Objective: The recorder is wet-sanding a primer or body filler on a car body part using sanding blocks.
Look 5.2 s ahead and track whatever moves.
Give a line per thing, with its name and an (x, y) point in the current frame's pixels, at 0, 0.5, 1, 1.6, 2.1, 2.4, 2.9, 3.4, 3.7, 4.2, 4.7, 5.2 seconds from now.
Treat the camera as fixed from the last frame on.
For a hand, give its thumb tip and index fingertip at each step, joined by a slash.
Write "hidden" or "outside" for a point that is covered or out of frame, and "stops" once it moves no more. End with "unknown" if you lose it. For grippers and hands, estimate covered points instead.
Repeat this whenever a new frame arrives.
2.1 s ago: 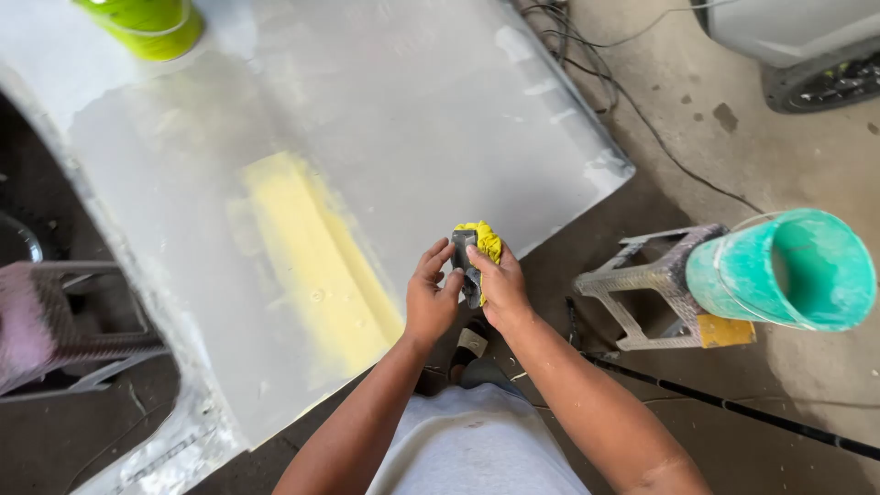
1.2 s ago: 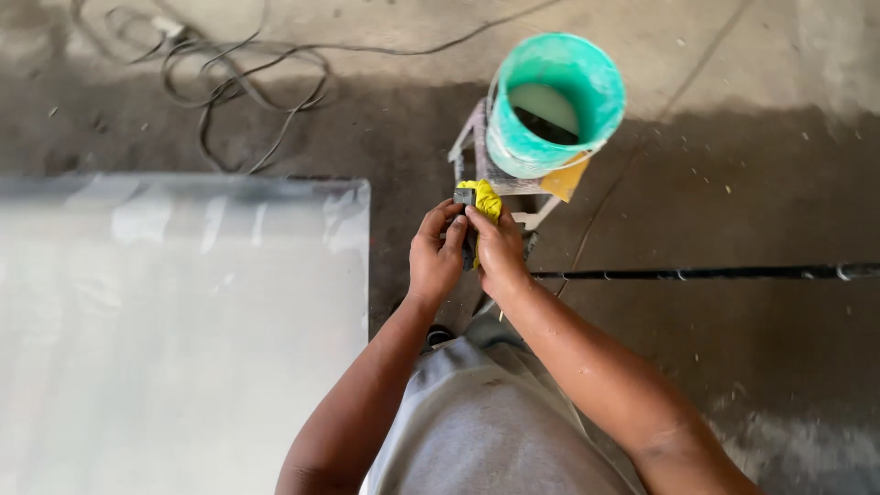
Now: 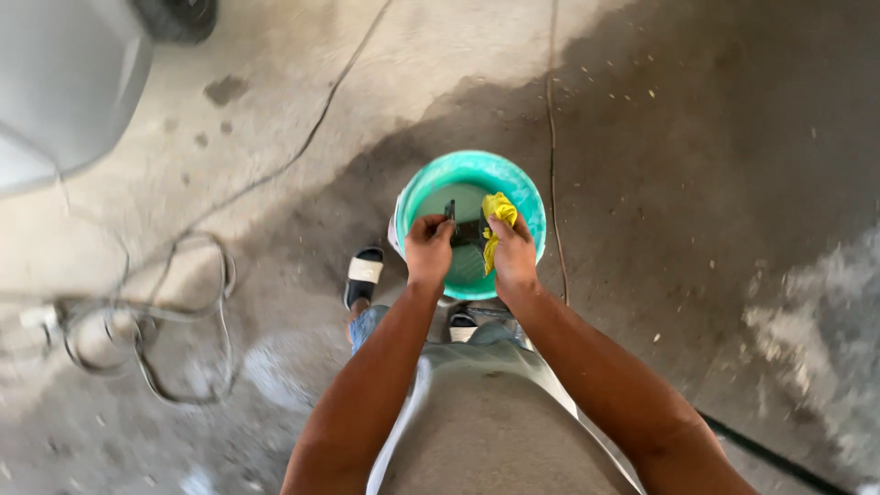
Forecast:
small dark sanding block: (450, 217) (523, 100) (560, 127) (592, 160) (562, 166) (563, 171) (567, 150) (561, 155) (550, 185) (521, 332) (450, 489) outside
yellow and gray rag: (498, 214) (511, 113) (511, 113) (534, 126) (556, 137) (564, 133) (583, 122) (589, 131) (584, 166) (557, 337) outside outside
left hand: (449, 221)/(445, 218) (521, 104)/(518, 105) (550, 113)/(538, 127) (519, 172)/(519, 172) (549, 137)/(566, 128) (515, 162)/(516, 160) (591, 119)/(595, 118) (594, 141)/(600, 135) (585, 179)/(593, 171) (548, 347)/(559, 345) outside outside
right hand: (495, 215)/(497, 200) (555, 102)/(549, 101) (561, 121)/(569, 121) (588, 158)/(600, 161) (565, 162)/(573, 171) (562, 166)/(564, 174) (568, 144)/(577, 142) (569, 154)/(576, 156) (561, 189)/(565, 186) (524, 334)/(530, 338) (449, 489)/(446, 494) outside

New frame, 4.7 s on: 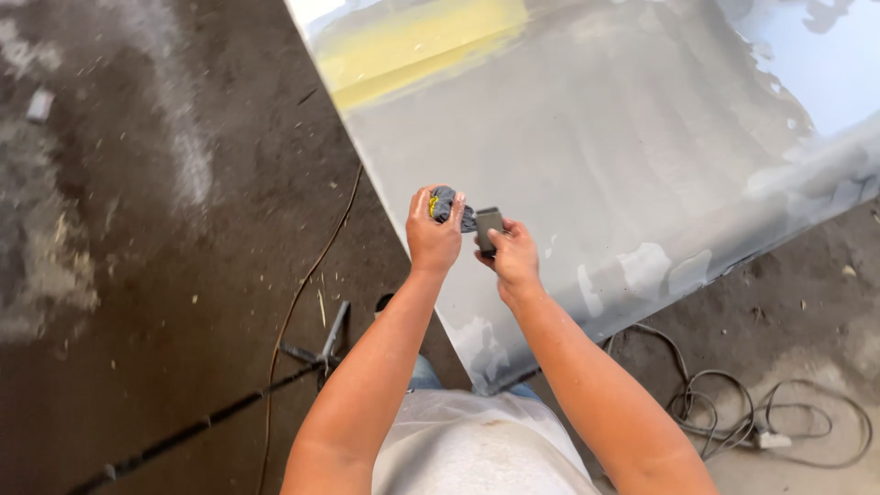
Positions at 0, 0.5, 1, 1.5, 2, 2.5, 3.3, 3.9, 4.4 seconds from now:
small dark sanding block: (488, 228) (485, 164) (462, 26) outside outside outside outside outside outside
yellow and gray rag: (444, 206) (442, 151) outside outside outside outside outside outside outside
left hand: (462, 197)/(447, 193) (444, 173)/(452, 148) outside outside outside outside outside outside outside
right hand: (490, 232)/(493, 220) (486, 169)/(496, 162) (458, 32)/(470, 27) outside outside outside outside outside outside

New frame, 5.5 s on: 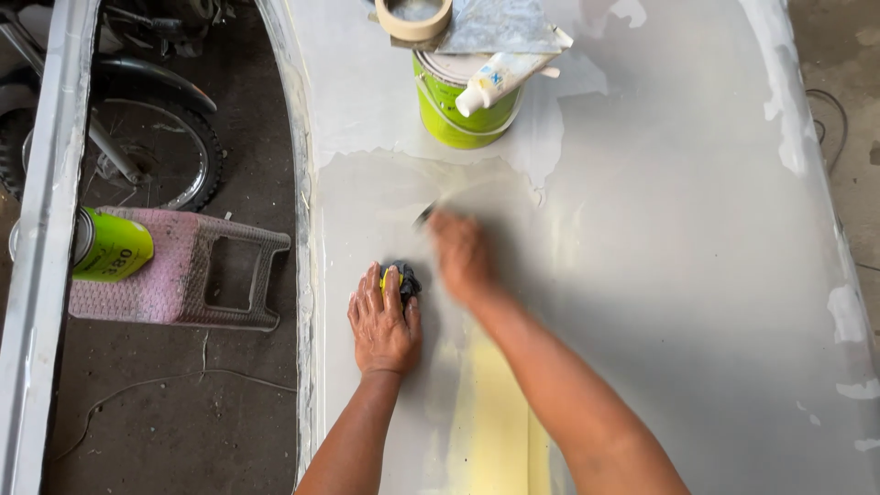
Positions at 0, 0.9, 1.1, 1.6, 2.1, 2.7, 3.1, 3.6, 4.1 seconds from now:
small dark sanding block: (429, 217) (454, 284) (516, 222) (515, 201) (511, 247) (512, 308) (502, 231) (514, 194) (515, 175)
right hand: (439, 240)/(433, 226) (476, 295)/(465, 278) (522, 244)/(516, 224) (513, 232)/(509, 212) (517, 275)/(510, 251) (521, 324)/(514, 301) (510, 258)/(504, 236) (521, 220)/(515, 202) (521, 201)/(512, 182)

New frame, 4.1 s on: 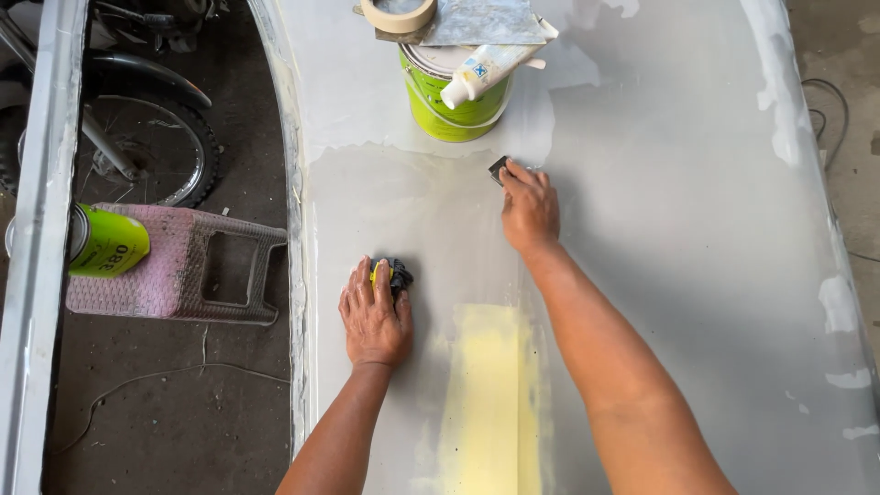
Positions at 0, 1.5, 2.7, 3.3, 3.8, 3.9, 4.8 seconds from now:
small dark sanding block: (502, 169) (503, 187) (469, 237) (480, 271) (463, 219) (437, 182) (501, 243)
yellow and gray rag: (389, 275) (392, 271) (564, 281) (565, 278) (567, 281) (564, 282) (565, 275)
left hand: (401, 294)/(381, 260) (401, 294)/(383, 257) (498, 291)/(480, 243) (499, 329)/(485, 270) (487, 276)/(472, 224) (479, 228)/(456, 184) (527, 296)/(515, 248)
right hand: (507, 195)/(499, 177) (513, 208)/(502, 191) (562, 302)/(585, 266) (545, 284)/(575, 253) (547, 289)/(576, 257) (548, 290)/(575, 257) (544, 284)/(574, 252)

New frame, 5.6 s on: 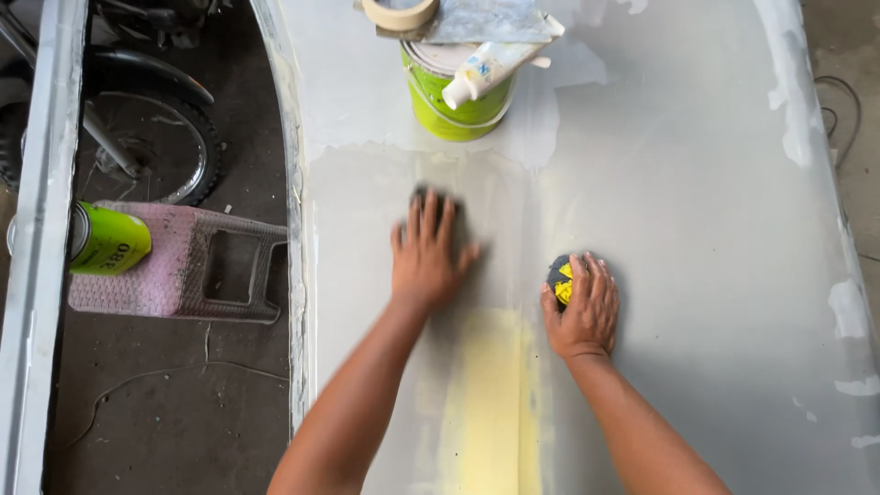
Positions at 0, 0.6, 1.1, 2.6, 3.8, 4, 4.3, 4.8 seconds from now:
small dark sanding block: (435, 203) (480, 248) (495, 214) (421, 197) (373, 188) (381, 288) (340, 190) (345, 236)
yellow and gray rag: (564, 279) (562, 276) (563, 276) (564, 276) (517, 245) (511, 235) stops
left hand: (475, 246)/(446, 198) (523, 302)/(495, 248) (535, 257)/(508, 209) (465, 236)/(432, 191) (425, 224)/(389, 185) (431, 338)/(392, 289) (391, 214)/(353, 181) (395, 267)/(356, 227)
right hand: (544, 288)/(574, 255) (544, 285)/(573, 252) (545, 287)/(573, 253) (547, 285)/(577, 253) (496, 256)/(530, 221) (490, 248)/(514, 211) stops

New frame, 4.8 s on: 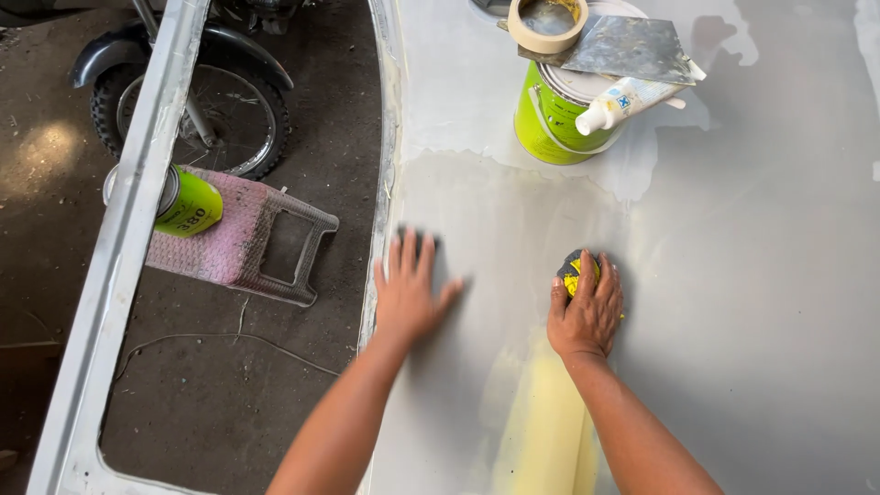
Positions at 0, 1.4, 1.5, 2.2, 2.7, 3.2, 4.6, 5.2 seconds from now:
small dark sanding block: (417, 243) (452, 208) (466, 275) (495, 333) (514, 298) (544, 236) (562, 356) (559, 354)
yellow and gray rag: (576, 272) (574, 276) (574, 276) (572, 275) (573, 278) (646, 337) stops
left hand: (460, 283)/(427, 237) (499, 247)/(463, 203) (507, 334)/(474, 277) (519, 376)/(508, 327) (536, 353)/(525, 305) (574, 279)/(555, 233) (598, 416)/(578, 350) (588, 427)/(568, 358)
right hand: (555, 282)/(587, 252) (553, 287)/(584, 256) (553, 285)/(585, 255) (566, 287)/(584, 259) (570, 287)/(586, 263) (647, 355)/(664, 329) (626, 346)/(658, 317) (624, 346)/(656, 316)

